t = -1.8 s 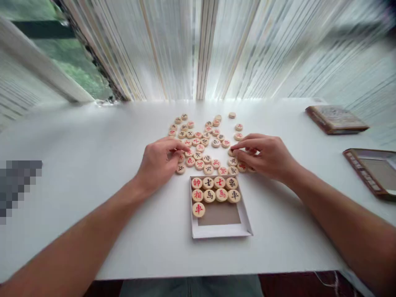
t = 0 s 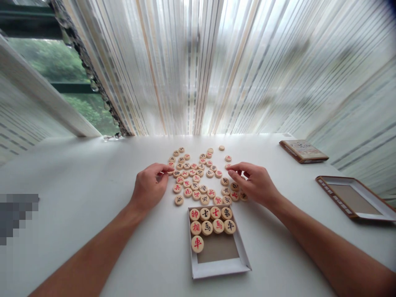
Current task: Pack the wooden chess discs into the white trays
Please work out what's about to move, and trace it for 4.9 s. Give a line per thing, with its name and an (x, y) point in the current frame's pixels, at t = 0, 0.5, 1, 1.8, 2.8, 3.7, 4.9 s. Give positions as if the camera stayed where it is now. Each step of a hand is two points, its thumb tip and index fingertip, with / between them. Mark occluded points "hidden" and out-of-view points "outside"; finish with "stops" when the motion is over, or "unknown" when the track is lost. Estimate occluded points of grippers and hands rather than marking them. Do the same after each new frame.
wooden disc with black 炮 character: (210, 174) (210, 174) (210, 174) (210, 174) (210, 171) (211, 173) (210, 201)
left hand: (165, 174)/(173, 172) (160, 169)/(167, 166) (163, 170)/(168, 167) (169, 171)/(173, 170) (176, 174)/(180, 174) (182, 177)/(186, 176) (213, 202)/(214, 199)
right hand: (229, 171)/(225, 171) (231, 169)/(228, 169) (232, 172)/(230, 173) (231, 174)/(228, 176) (208, 172)/(202, 169) (208, 180)/(209, 177) (212, 202)/(206, 196)

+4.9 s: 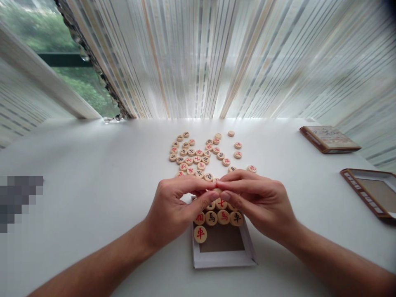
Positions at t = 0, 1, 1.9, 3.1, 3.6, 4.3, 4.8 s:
left hand: (219, 194)/(221, 189) (221, 197)/(221, 181) (219, 201)/(222, 185) (222, 207)/(223, 191) (216, 195)/(219, 185) (216, 193)/(216, 178) (220, 198)/(223, 185)
right hand: (219, 193)/(213, 187) (215, 201)/(214, 180) (220, 197)/(210, 179) (218, 204)/(210, 188) (218, 202)/(218, 183) (219, 200)/(215, 179) (218, 200)/(219, 195)

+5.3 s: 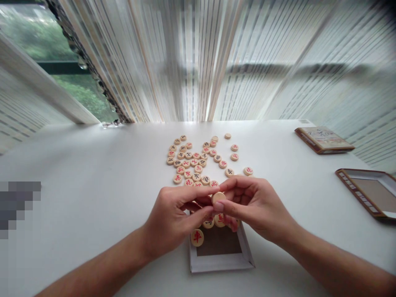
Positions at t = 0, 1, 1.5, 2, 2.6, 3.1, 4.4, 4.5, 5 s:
wooden disc with black 炮 character: (218, 199) (218, 199) (216, 198) (215, 192) (214, 192) (213, 193) (210, 245) (210, 243) (209, 240)
left hand: (216, 209)/(227, 190) (220, 203)/(226, 187) (220, 204)/(224, 185) (219, 202)/(220, 187) (219, 199)/(214, 186) (219, 203)/(212, 186) (201, 186)/(204, 184) stops
right hand: (212, 219)/(213, 199) (214, 216)/(216, 202) (214, 208)/(216, 201) (211, 206)/(214, 199) (215, 197)/(209, 188) (215, 201)/(209, 191) (211, 249)/(214, 248) (211, 250)/(214, 250) (211, 242)/(213, 249)

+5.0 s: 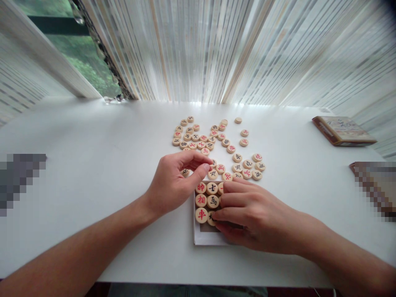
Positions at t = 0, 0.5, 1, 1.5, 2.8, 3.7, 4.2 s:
wooden disc with black 炮 character: (213, 163) (213, 163) (213, 163) (213, 163) hidden (218, 169) (222, 172)
left hand: (209, 166)/(213, 165) (210, 167)/(214, 165) (195, 151)/(197, 150) (195, 157)/(198, 155) (210, 150)/(208, 149) (227, 179)/(221, 164) (226, 182)/(226, 167)
right hand: (215, 220)/(215, 226) (216, 220)/(217, 226) (251, 147)/(243, 151) (243, 147)/(238, 149) (240, 150)/(235, 152) (224, 173)/(217, 172) (224, 174)/(217, 171)

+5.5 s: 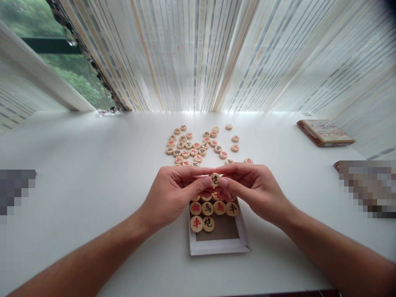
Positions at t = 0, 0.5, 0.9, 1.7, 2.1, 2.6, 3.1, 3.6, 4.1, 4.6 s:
wooden disc with black 炮 character: (215, 179) (216, 180) (218, 186) (219, 183) (222, 187) (218, 184) (216, 181) (215, 178) stops
left hand: (221, 183)/(221, 170) (221, 192)/(221, 172) (221, 195)/(229, 180) (220, 193)/(225, 174) (220, 198)/(232, 180) (222, 195)/(225, 173) (223, 196)/(222, 170) (215, 187)/(217, 174) (216, 184)/(214, 169) (218, 183)/(215, 172)
right hand: (216, 182)/(208, 175) (213, 198)/(213, 178) (212, 196)/(217, 189) (211, 204)/(210, 182) (212, 199)/(220, 193) (216, 201)/(210, 182) (215, 194)/(214, 182) (217, 185)/(213, 180) (217, 188)/(215, 172) (216, 190)/(210, 174)

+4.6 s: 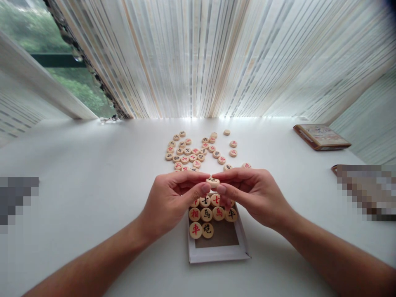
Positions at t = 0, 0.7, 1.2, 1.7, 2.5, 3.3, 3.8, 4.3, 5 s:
wooden disc with black 炮 character: (213, 182) (215, 188) (218, 194) (219, 194) (215, 190) (215, 191) (215, 197) (209, 222) (210, 231)
left hand: (215, 189)/(213, 179) (219, 200)/(222, 181) (219, 206)/(227, 190) (216, 200)/(224, 189) (217, 198)/(219, 186) (209, 193)/(215, 196) (209, 198)/(216, 205) (190, 183)/(205, 185) (191, 184)/(205, 187)
right hand: (213, 196)/(208, 181) (210, 203)/(210, 191) (212, 198)/(219, 203) (210, 210)/(218, 199) (213, 200)/(209, 194) (209, 208)/(205, 186) (216, 203)/(214, 198) (212, 227)/(209, 224) (214, 235)/(209, 236)

